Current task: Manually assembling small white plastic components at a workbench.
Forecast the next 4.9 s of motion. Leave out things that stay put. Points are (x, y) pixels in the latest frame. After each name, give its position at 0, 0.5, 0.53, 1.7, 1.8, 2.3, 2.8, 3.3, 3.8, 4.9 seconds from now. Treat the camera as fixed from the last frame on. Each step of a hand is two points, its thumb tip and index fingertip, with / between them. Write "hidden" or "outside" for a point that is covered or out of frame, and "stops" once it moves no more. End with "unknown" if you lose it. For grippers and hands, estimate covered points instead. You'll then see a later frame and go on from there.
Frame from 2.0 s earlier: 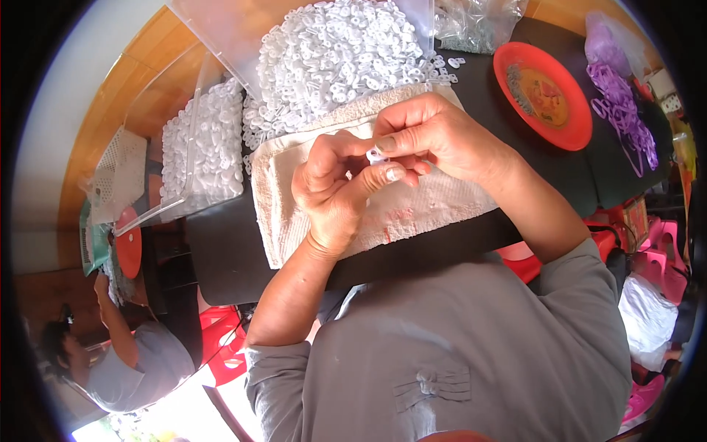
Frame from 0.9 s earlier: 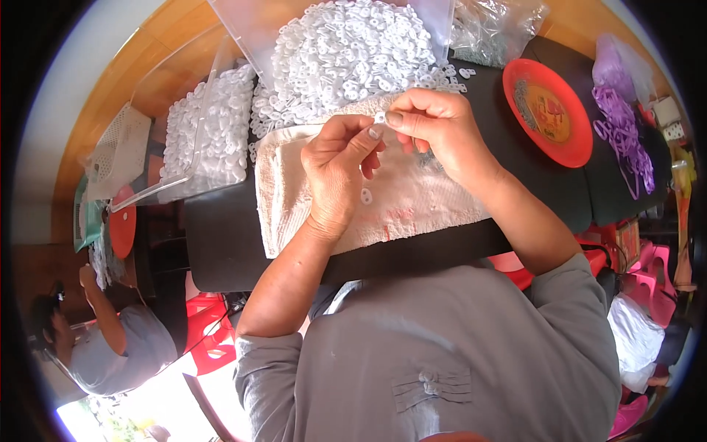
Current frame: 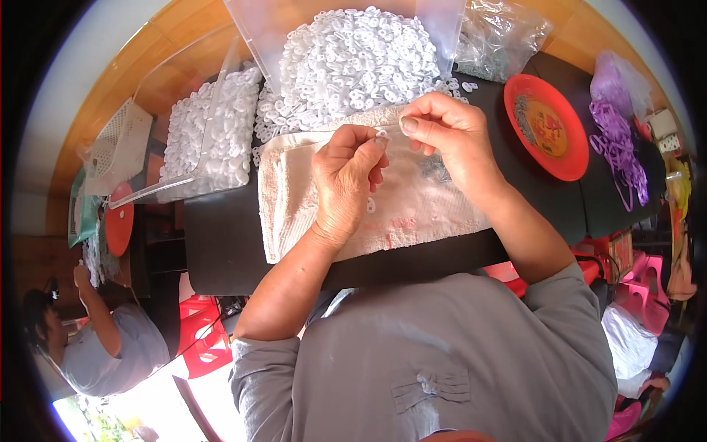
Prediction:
white oval plastic piece: (386, 131) (383, 131) (383, 131) (380, 138) (382, 137) (381, 138) (400, 124) (391, 130) (396, 137) (401, 133)
translucent oval plastic piece: (381, 134) (380, 134) (381, 133) hidden hidden hidden (382, 137) (385, 134) (393, 143) (388, 142)
right hand: (407, 122)/(405, 122) (403, 130)/(400, 126) (404, 132)/(401, 127) (395, 140)/(389, 135) (398, 137)/(392, 133) (398, 138)/(392, 133) (404, 122)/(395, 118) (404, 130)/(401, 126) (402, 131)/(405, 131) (405, 130)/(395, 123)

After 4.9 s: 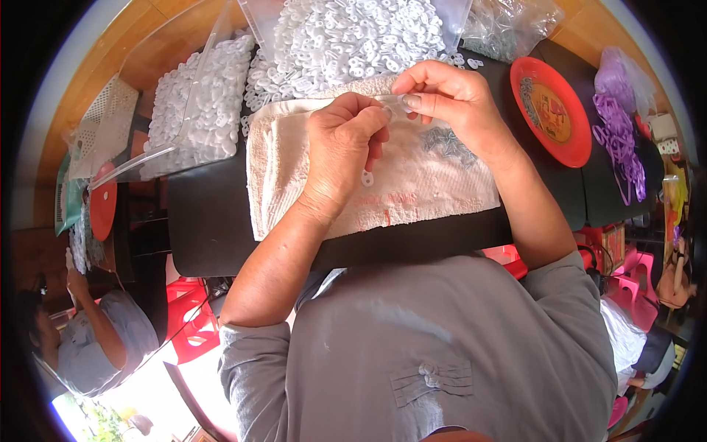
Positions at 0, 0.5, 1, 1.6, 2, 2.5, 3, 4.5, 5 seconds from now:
white oval plastic piece: (404, 103) (393, 111) (396, 103) (394, 102) (390, 103) (390, 99) (389, 103) (455, 85) (465, 85)
right hand: (410, 100)/(399, 93) (400, 107)/(390, 102) (407, 92)/(402, 95) (402, 101)/(404, 109) (398, 102)/(399, 111) (401, 98)/(398, 105) (399, 100)/(397, 109) (460, 79)/(467, 79) (465, 84)/(470, 83)

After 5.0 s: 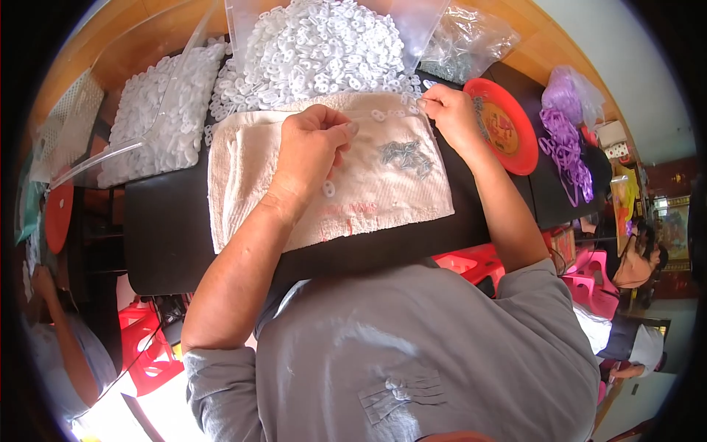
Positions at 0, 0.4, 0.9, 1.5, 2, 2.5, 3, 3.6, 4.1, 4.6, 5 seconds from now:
translucent oval plastic piece: (356, 126) (353, 128) (354, 131) (349, 135) (370, 149) (372, 151) (365, 139) (364, 137) stops
white oval plastic piece: hidden hidden hidden hidden (393, 129) (378, 146) (426, 118) (418, 109) (385, 119) (380, 122) (375, 121)
left hand: (353, 126)/(349, 130) (351, 128)/(347, 132) (352, 130)/(348, 133) (350, 134)/(347, 136) (363, 149)/(363, 141) (373, 152)/(373, 147) (356, 136)/(359, 140) (357, 131)/(358, 136) stops
right hand: (420, 103)/(425, 102) (421, 105)/(424, 104) (422, 108)/(418, 105) (417, 109)/(415, 105) (401, 123)/(398, 120) (384, 144)/(385, 144) (435, 115)/(433, 110) (421, 108)/(418, 110) (393, 116)/(387, 124) (386, 120)/(381, 127) (383, 123)/(379, 127)

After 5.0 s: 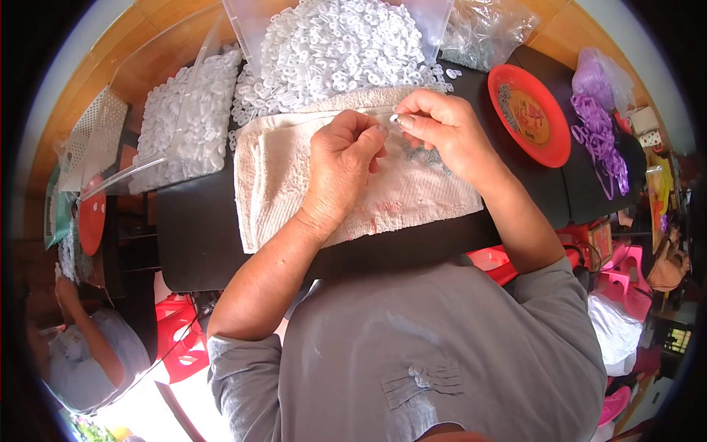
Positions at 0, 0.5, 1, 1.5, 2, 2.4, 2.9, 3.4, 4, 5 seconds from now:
translucent oval plastic piece: (383, 129) (386, 129) (390, 128) (390, 133) (385, 139) (394, 146) (389, 134) hidden hidden hidden
white oval plastic piece: (394, 118) (397, 122) (398, 122) (402, 124) (403, 121) (399, 122) (395, 125) (392, 129) (392, 139) (364, 143)
left hand: (381, 129)/(381, 135) (381, 138)/(377, 140) (392, 132)/(391, 135) (392, 134)/(388, 141) (390, 143)/(385, 143) (388, 144)/(382, 135) (388, 136)/(390, 133) (383, 140)/(385, 139) (385, 135)/(382, 128) (361, 148)/(359, 142)
right hand: (402, 120)/(399, 123) (405, 125)/(400, 128) (406, 121)/(400, 127) (407, 121)/(403, 126) (409, 118)/(404, 123) (406, 120)/(402, 127) (402, 124)/(399, 129) (401, 129)/(397, 133) (395, 142)/(394, 137) (517, 116)/(514, 113)

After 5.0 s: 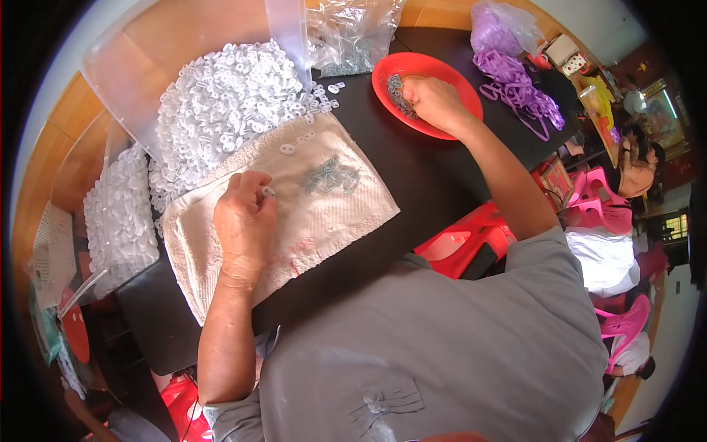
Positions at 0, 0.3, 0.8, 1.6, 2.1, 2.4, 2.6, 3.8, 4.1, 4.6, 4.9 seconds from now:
white oval plastic piece: (267, 191) (269, 196) (270, 203) (266, 191) (256, 178) (251, 174) (256, 171) (266, 172) (269, 178) (268, 183) (264, 186)
wooden toothpick: hidden hidden hidden (414, 90) hidden hidden hidden (272, 170) (275, 175) (275, 177) (272, 189)
left hand: (266, 197)/(262, 192) (271, 200)/(265, 193) (267, 202)/(259, 198) (264, 189)/(259, 189) (255, 177)/(250, 180) (249, 174)/(248, 175) (251, 173)/(254, 169) (257, 173)/(263, 167) (259, 176)/(265, 169) (257, 181)/(257, 173) (252, 183)/(251, 178)
right hand: (417, 100)/(413, 99) (430, 103)/(420, 96) (424, 97)/(413, 89) (425, 84)/(413, 75) (323, 130)/(311, 131) (326, 130)/(321, 128) (327, 130)/(326, 126) (285, 160)/(282, 158) (284, 169)/(284, 166) (282, 178)/(280, 178) (280, 184)/(278, 183)

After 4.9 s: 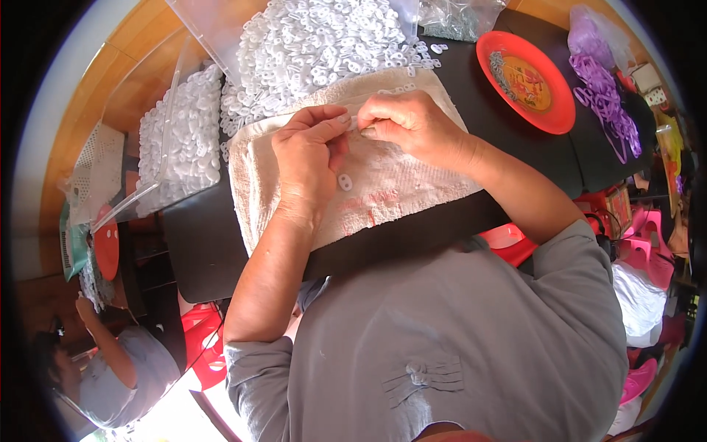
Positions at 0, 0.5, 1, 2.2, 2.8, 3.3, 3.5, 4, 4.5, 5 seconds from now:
white oval plastic piece: (352, 124) (349, 110) hidden (363, 139) stops
wooden toothpick: (361, 129) (370, 116) (384, 98) (527, 90) hidden hidden hidden hidden hidden hidden
translucent oval plastic piece: hidden hidden hidden hidden (335, 140) (335, 140) (335, 140) (343, 128) (352, 117) (359, 111)
left hand: (341, 118)/(340, 114) (338, 101)/(337, 97) (357, 117)/(358, 111) (352, 134)/(355, 127) (340, 101)/(352, 106) (343, 102)/(346, 102) (335, 113)/(331, 112) (332, 136)/(327, 130) (343, 110)/(346, 113) (347, 113)/(355, 109)
right hand: (371, 126)/(368, 124) (388, 111)/(377, 108) (387, 104)/(380, 99) (535, 95)/(535, 90) (398, 131)/(394, 130) (395, 128)/(389, 127) (396, 133)/(391, 132) (392, 116)/(391, 115) (372, 111)/(373, 108) (369, 107)/(369, 106)

